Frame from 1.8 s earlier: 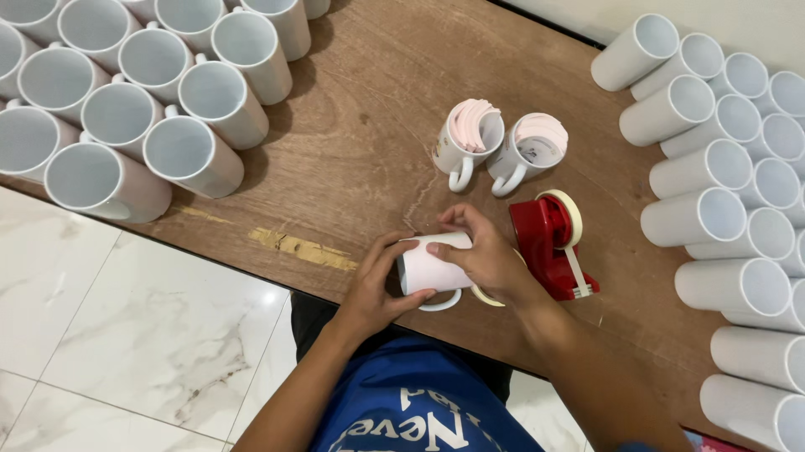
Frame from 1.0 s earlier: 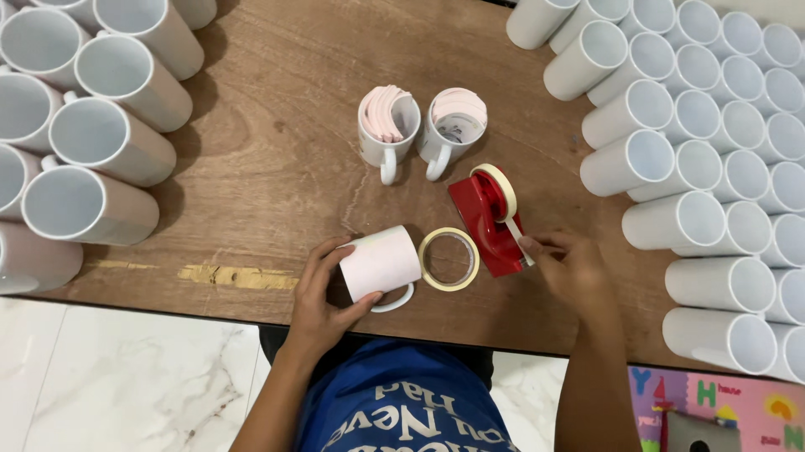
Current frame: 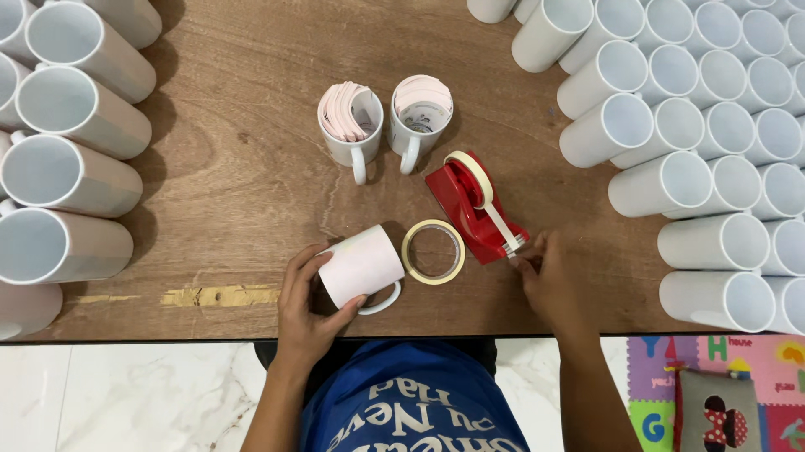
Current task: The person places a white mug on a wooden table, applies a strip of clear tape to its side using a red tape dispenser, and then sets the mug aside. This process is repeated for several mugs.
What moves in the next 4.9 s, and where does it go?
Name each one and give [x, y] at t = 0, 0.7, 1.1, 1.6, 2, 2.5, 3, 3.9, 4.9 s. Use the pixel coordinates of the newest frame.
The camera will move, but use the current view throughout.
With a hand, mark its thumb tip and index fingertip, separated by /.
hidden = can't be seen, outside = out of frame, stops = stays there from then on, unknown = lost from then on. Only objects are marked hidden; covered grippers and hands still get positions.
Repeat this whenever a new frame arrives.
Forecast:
white mug with pink paper wrap: [360, 267] [354, 266] [353, 266] [354, 267] [355, 266] [358, 264] [358, 264] [356, 280] [176, 295]
small strip of tape: [512, 254] [400, 313] [397, 301] [384, 293] [373, 291] hidden hidden hidden hidden
left hand: [364, 296]/[328, 253] [359, 294]/[325, 254] [358, 295]/[321, 252] [359, 294]/[321, 251] [360, 296]/[322, 253] [359, 294]/[323, 253] [361, 296]/[324, 253] [345, 311]/[354, 286] [212, 321]/[152, 333]
right hand: [508, 260]/[528, 252] [405, 316]/[404, 318] [402, 298]/[401, 290] [388, 290]/[413, 292] [375, 287]/[409, 293] [380, 288]/[415, 284] [378, 288]/[415, 288] [372, 318]/[376, 242] [203, 322]/[182, 303]

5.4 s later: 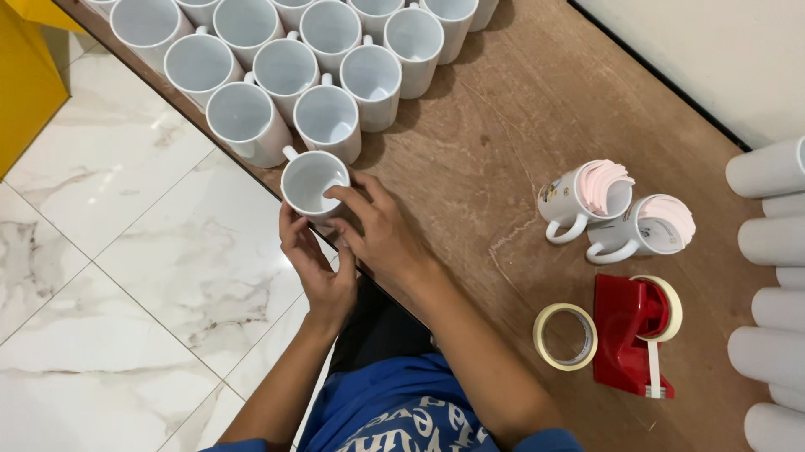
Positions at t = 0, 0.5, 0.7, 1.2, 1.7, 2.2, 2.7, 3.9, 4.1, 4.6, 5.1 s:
white mug with pink paper wrap: [317, 187] [300, 176] [299, 175] [303, 184] [295, 172] stops
left hand: [346, 240]/[307, 219] [319, 230]/[279, 203] [320, 228]/[277, 203] [330, 230]/[284, 216] [319, 221]/[276, 206] [312, 227]/[275, 205] [306, 225]/[271, 199] [302, 226]/[271, 199] [303, 223]/[271, 197] [312, 223]/[280, 225] [424, 262]/[417, 260]
right hand: [333, 219]/[326, 192] [305, 210]/[313, 175] [304, 212]/[313, 179] [318, 218]/[321, 198] [299, 206]/[309, 181] [293, 206]/[305, 184] [284, 202]/[303, 184] [286, 205]/[299, 184] [285, 202]/[304, 182] [319, 230]/[345, 189] [434, 304]/[444, 287]

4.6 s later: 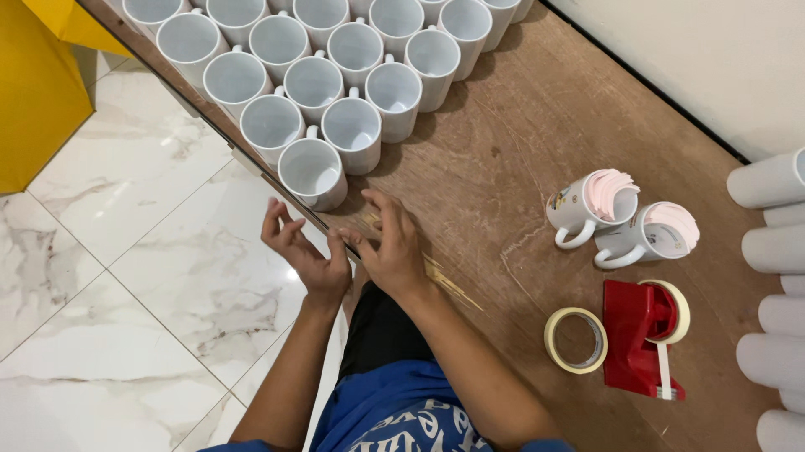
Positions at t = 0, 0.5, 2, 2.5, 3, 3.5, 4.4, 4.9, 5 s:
white mug: [770, 180] [770, 180] [770, 180] [770, 180] [771, 177] outside [511, 322] [527, 307] [523, 307]
left hand: [333, 226]/[304, 226] [439, 263]/[433, 261] [593, 326]/[582, 322] [593, 333]/[583, 326] [598, 333]/[587, 329] [597, 333]/[583, 333] [519, 308]/[503, 302] [535, 329]/[536, 302] [527, 320]/[527, 301]
right hand: [341, 231]/[365, 193] [450, 302]/[459, 285] [688, 423]/[685, 420] [776, 305]/[785, 301] [764, 192]/[801, 171] outside [539, 400]/[582, 341] [556, 347]/[559, 334] [552, 343]/[568, 319]

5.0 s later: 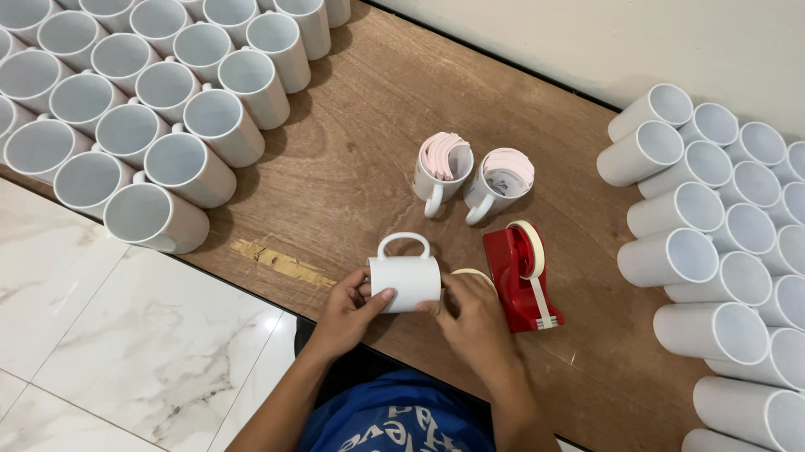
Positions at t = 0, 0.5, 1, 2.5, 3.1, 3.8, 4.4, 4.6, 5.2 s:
left hand: [392, 293]/[395, 274] [392, 286]/[396, 268] [392, 285]/[395, 266] [401, 304]/[388, 273] [392, 314]/[382, 272] stops
right hand: [416, 306]/[434, 279] [446, 178]/[442, 155] [435, 180]/[445, 147] [409, 302]/[406, 267] [411, 310]/[408, 266] [412, 310]/[410, 262] [414, 311]/[408, 262] [417, 318]/[416, 257] [511, 315]/[593, 284]

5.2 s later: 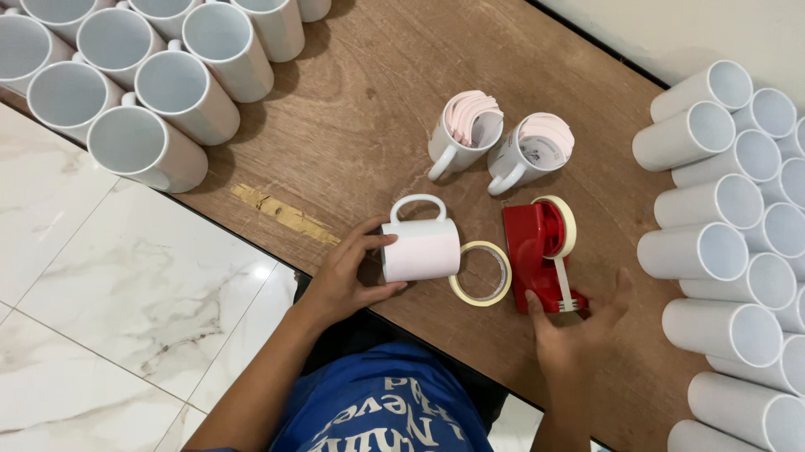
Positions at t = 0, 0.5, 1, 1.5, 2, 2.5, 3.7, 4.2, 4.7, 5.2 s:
red tape dispenser: [542, 256] [572, 212] stops
small strip of tape: hidden hidden hidden hidden hidden hidden [589, 272] [489, 275] [422, 238] [420, 233]
left hand: [404, 285]/[393, 240] [404, 287]/[395, 241] [403, 283]/[396, 237] [405, 285]/[399, 236] [405, 285]/[398, 241] [408, 284]/[398, 245] [408, 291]/[396, 249] [407, 286]/[396, 245] [406, 285]/[398, 244] [403, 288]/[403, 254]
right hand: [529, 296]/[624, 273] [558, 245]/[658, 218] [441, 280]/[440, 236] [442, 277]/[443, 234] [445, 284]/[445, 239] [594, 249]/[603, 241] [593, 279]/[614, 277] [486, 275]/[484, 269] [420, 247]/[423, 239] [422, 234]/[444, 226]

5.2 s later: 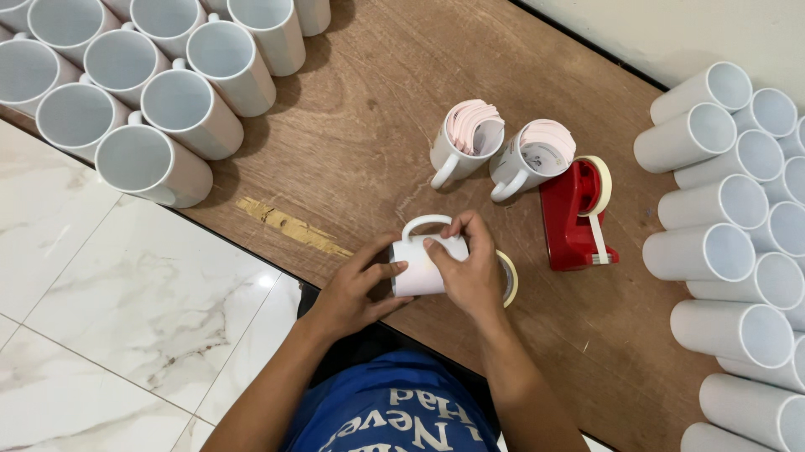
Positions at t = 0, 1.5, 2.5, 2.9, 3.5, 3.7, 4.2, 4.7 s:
white mug: [428, 264] [430, 257] [433, 257] [433, 258] [434, 258] [434, 259] [431, 251] [428, 247]
pale pink paper sheet: [421, 272] [431, 266] [434, 266] [434, 266] [435, 267] [435, 267] [433, 260] [430, 255]
small strip of tape: hidden hidden hidden [615, 245] [601, 272] [594, 277] [466, 310] [439, 277]
left hand: [411, 297]/[411, 263] [413, 294]/[405, 250] [414, 296]/[398, 249] [417, 291]/[397, 249] [419, 293]/[396, 251] [419, 293]/[397, 249] [417, 286]/[391, 244] [416, 286]/[387, 239]
right hand: [428, 242]/[450, 234] [577, 273]/[584, 269] [613, 250]/[607, 249] [619, 236]/[613, 243] [601, 279]/[641, 278] [595, 282]/[629, 289] [471, 304]/[473, 294] [437, 278]/[473, 280]

